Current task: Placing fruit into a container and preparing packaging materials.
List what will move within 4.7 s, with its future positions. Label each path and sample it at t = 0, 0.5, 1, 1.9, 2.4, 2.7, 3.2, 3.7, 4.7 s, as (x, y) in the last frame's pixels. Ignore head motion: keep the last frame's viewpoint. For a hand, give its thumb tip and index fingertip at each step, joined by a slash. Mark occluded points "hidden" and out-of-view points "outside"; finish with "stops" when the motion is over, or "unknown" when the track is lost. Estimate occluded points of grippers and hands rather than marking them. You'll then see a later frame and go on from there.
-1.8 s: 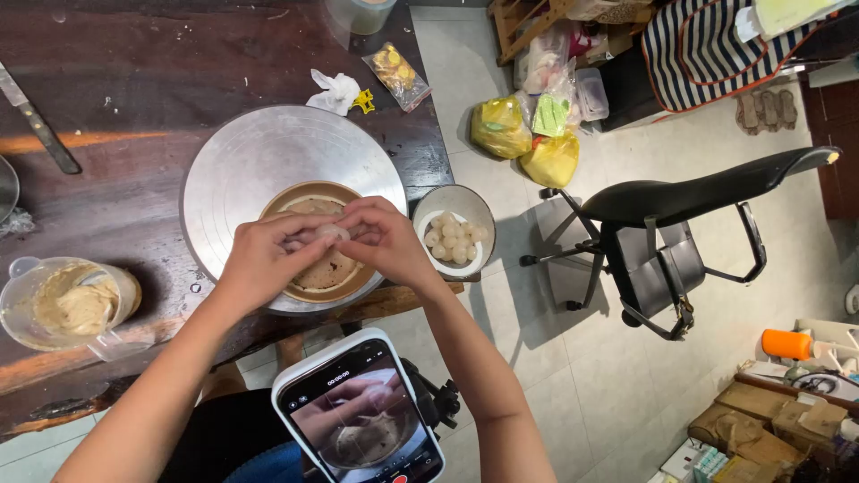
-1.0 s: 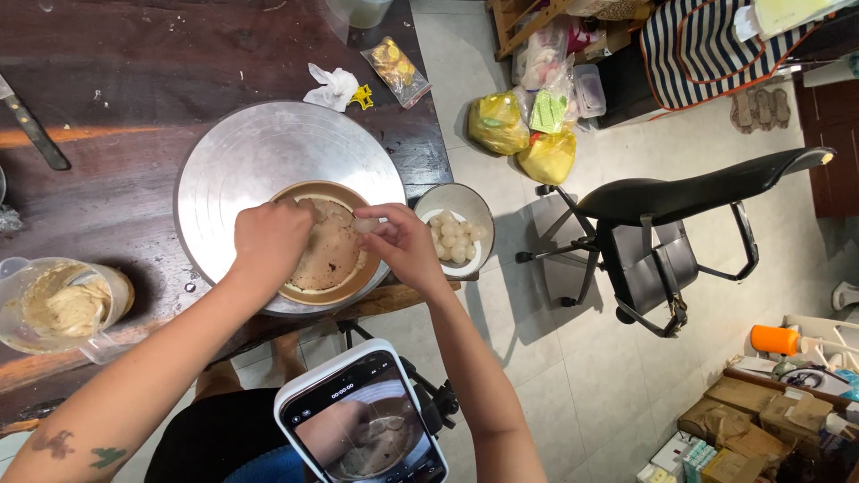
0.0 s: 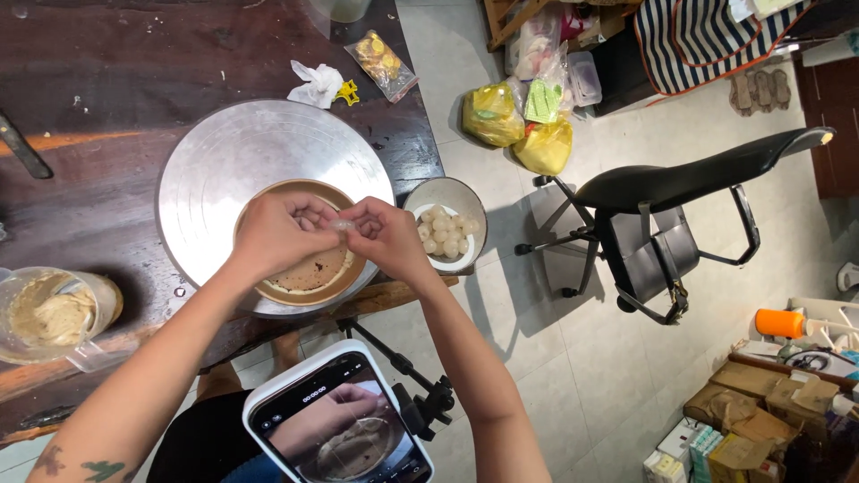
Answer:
peeled translucent longan: hidden hidden hidden hidden hidden hidden (439, 209) (344, 205) (282, 218)
left hand: (337, 236)/(330, 221) (323, 222)/(335, 223) (346, 231)/(343, 217) (339, 219)/(344, 219) (342, 231)/(335, 218) (347, 233)/(334, 224) (330, 228)/(322, 216) (337, 196)/(345, 201) (256, 229)/(258, 222)
right hand: (346, 233)/(342, 219) (350, 233)/(347, 219) (350, 221)/(347, 210) (367, 230)/(370, 222) (470, 215)/(466, 199) (439, 220)/(442, 203) (439, 218)/(443, 206) (372, 222)/(368, 197) (274, 236)/(284, 217)

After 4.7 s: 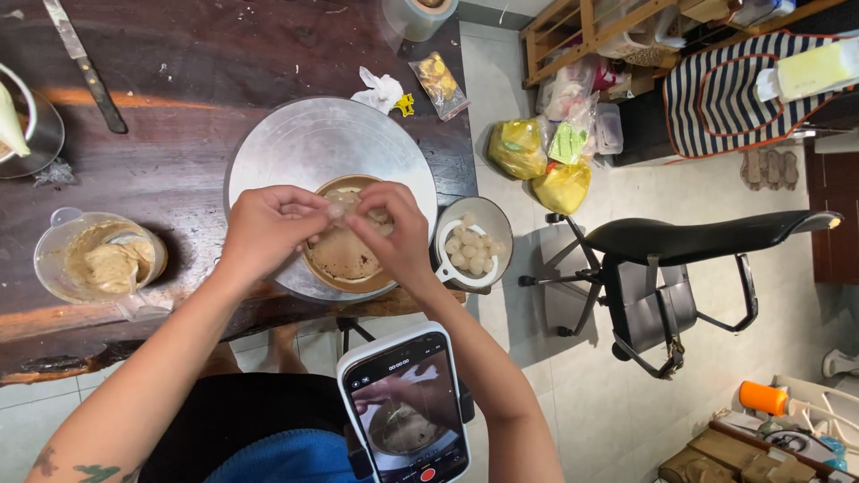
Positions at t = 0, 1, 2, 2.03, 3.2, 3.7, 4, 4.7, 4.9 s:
peeled translucent longan: (337, 211) hidden (308, 221) stops
peeled translucent longan: hidden hidden hidden hidden (353, 204) (338, 212) (329, 242) stops
left hand: (327, 217)/(327, 210) (248, 241)/(242, 223) (196, 256)/(183, 253) (196, 257)/(183, 253) (347, 213)/(346, 201) (334, 226)/(327, 204) (264, 217)/(256, 192) (237, 240)/(231, 216) (223, 246)/(218, 221)
right hand: (345, 225)/(359, 210) (320, 227)/(335, 229) (484, 237)/(492, 235) (484, 237)/(492, 235) (365, 214)/(369, 195) (355, 217)/(354, 209) (333, 234)/(336, 229) (380, 220)/(379, 212) (505, 212)/(505, 206)

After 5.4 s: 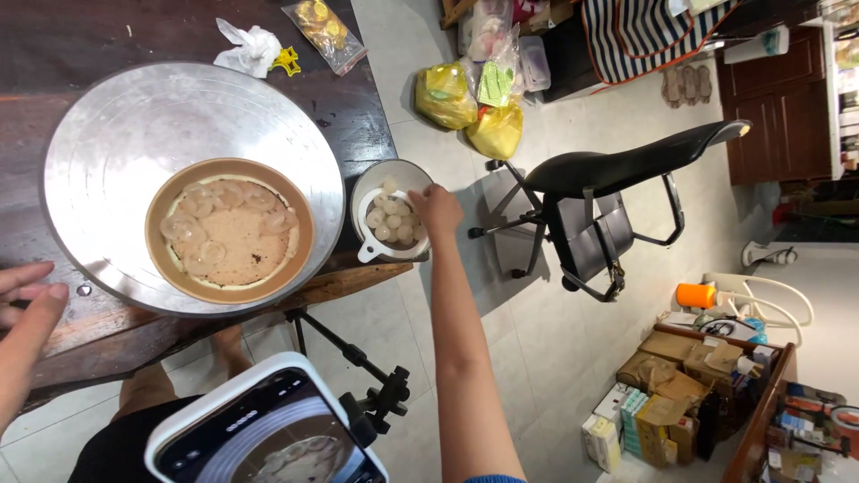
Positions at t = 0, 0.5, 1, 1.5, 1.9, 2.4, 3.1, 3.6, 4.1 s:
peeled translucent longan: hidden hidden (260, 177) (223, 204) (239, 214) (246, 245) hidden hidden hidden
left hand: (60, 294)/(38, 275) (94, 272)/(79, 253) (256, 197)/(244, 173) (224, 223)/(213, 209) (230, 219)/(231, 216) (110, 229)/(103, 194) (150, 252)/(151, 226) (223, 214)/(226, 200) (229, 232)/(231, 201)
right hand: (414, 193)/(426, 195) (427, 186)/(437, 179) (271, 191)/(278, 165) (248, 202)/(244, 196) (256, 216)/(252, 204) (251, 241)/(251, 231) (231, 234)/(229, 213) (244, 222)/(238, 188) (254, 210)/(250, 193)

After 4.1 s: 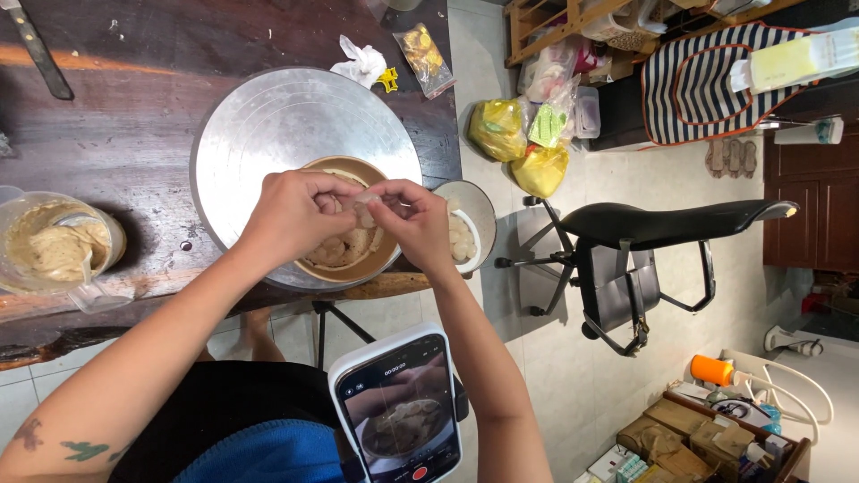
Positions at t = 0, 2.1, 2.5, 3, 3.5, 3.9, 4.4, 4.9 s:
peeled translucent longan: hidden (483, 198) (419, 170) (373, 172) (376, 200) hidden hidden hidden
left hand: (353, 220)/(358, 195) (205, 203)/(194, 177) (411, 184)/(400, 155) (364, 191)/(361, 176) (359, 213)/(360, 190) (305, 197)/(304, 172) (237, 199)/(230, 177) (230, 213)/(222, 194)
right hand: (371, 205)/(371, 191) (477, 200)/(480, 198) (415, 185)/(422, 153) (376, 183)/(375, 164) (386, 200)/(382, 187) (370, 236)/(370, 232) (450, 214)/(462, 201) (435, 218)/(444, 205)

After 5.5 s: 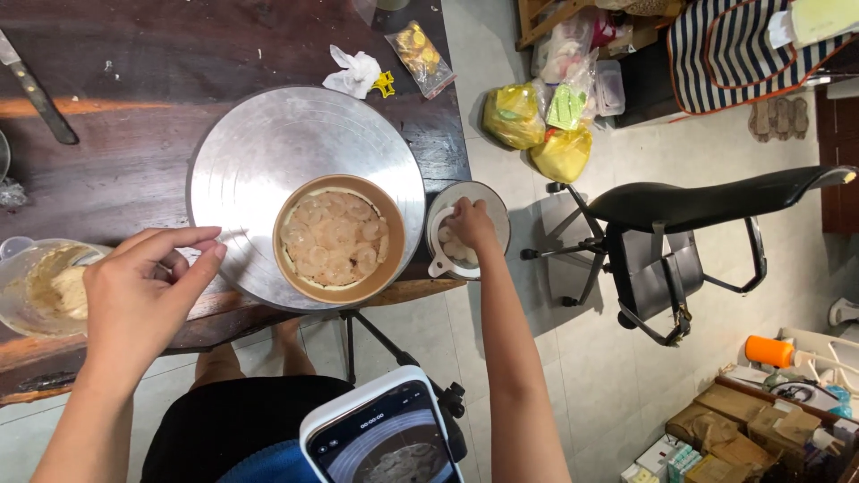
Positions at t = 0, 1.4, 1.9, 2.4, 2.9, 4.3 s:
peeled translucent longan: hidden (363, 197) (342, 208) (342, 223) hidden hidden
left hand: (217, 251)/(211, 229) (358, 217)/(353, 189) (339, 215)/(347, 202) (331, 224)/(332, 214) (259, 217)/(255, 190) (345, 217)/(354, 215)
right hand: (448, 221)/(458, 209) (376, 200)/(370, 193) (358, 213)/(357, 204) (353, 225)/(349, 222) (319, 228)/(326, 222) (370, 219)/(366, 204)

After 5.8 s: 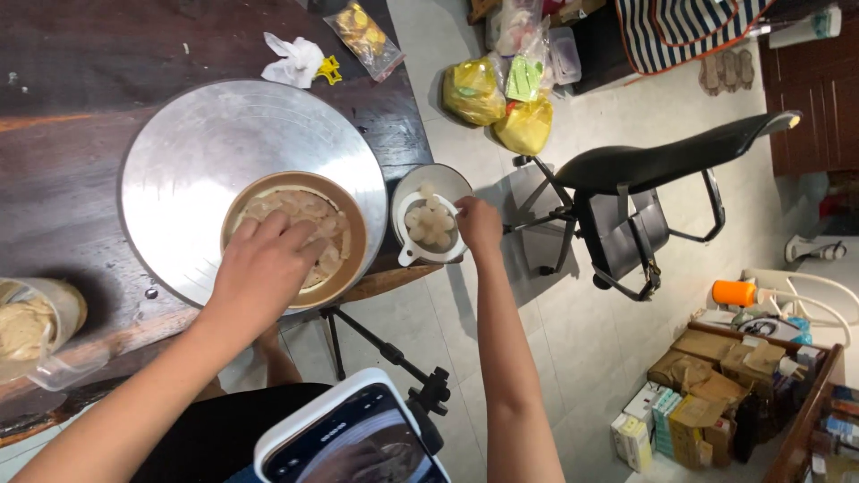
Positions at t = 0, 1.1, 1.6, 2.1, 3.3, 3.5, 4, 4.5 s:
peeled translucent longan: hidden hidden hidden hidden (355, 195) (310, 198) (309, 205) (324, 208)
peeled translucent longan: hidden hidden hidden hidden (398, 194) (361, 197) (345, 212) (362, 204)
left hand: (297, 262)/(319, 242) (242, 276)/(242, 242) (219, 284)/(210, 257) (196, 283)/(190, 251) (326, 233)/(313, 185) (312, 217)/(304, 187) (311, 220)/(308, 186) (312, 213)/(311, 192)
right hand: (462, 212)/(459, 202) (449, 198)/(450, 190) (450, 227)/(455, 219) (433, 207)/(446, 205) (370, 196)/(385, 184) (329, 203)/(340, 182) (319, 215)/(321, 195) (333, 203)/(335, 192)

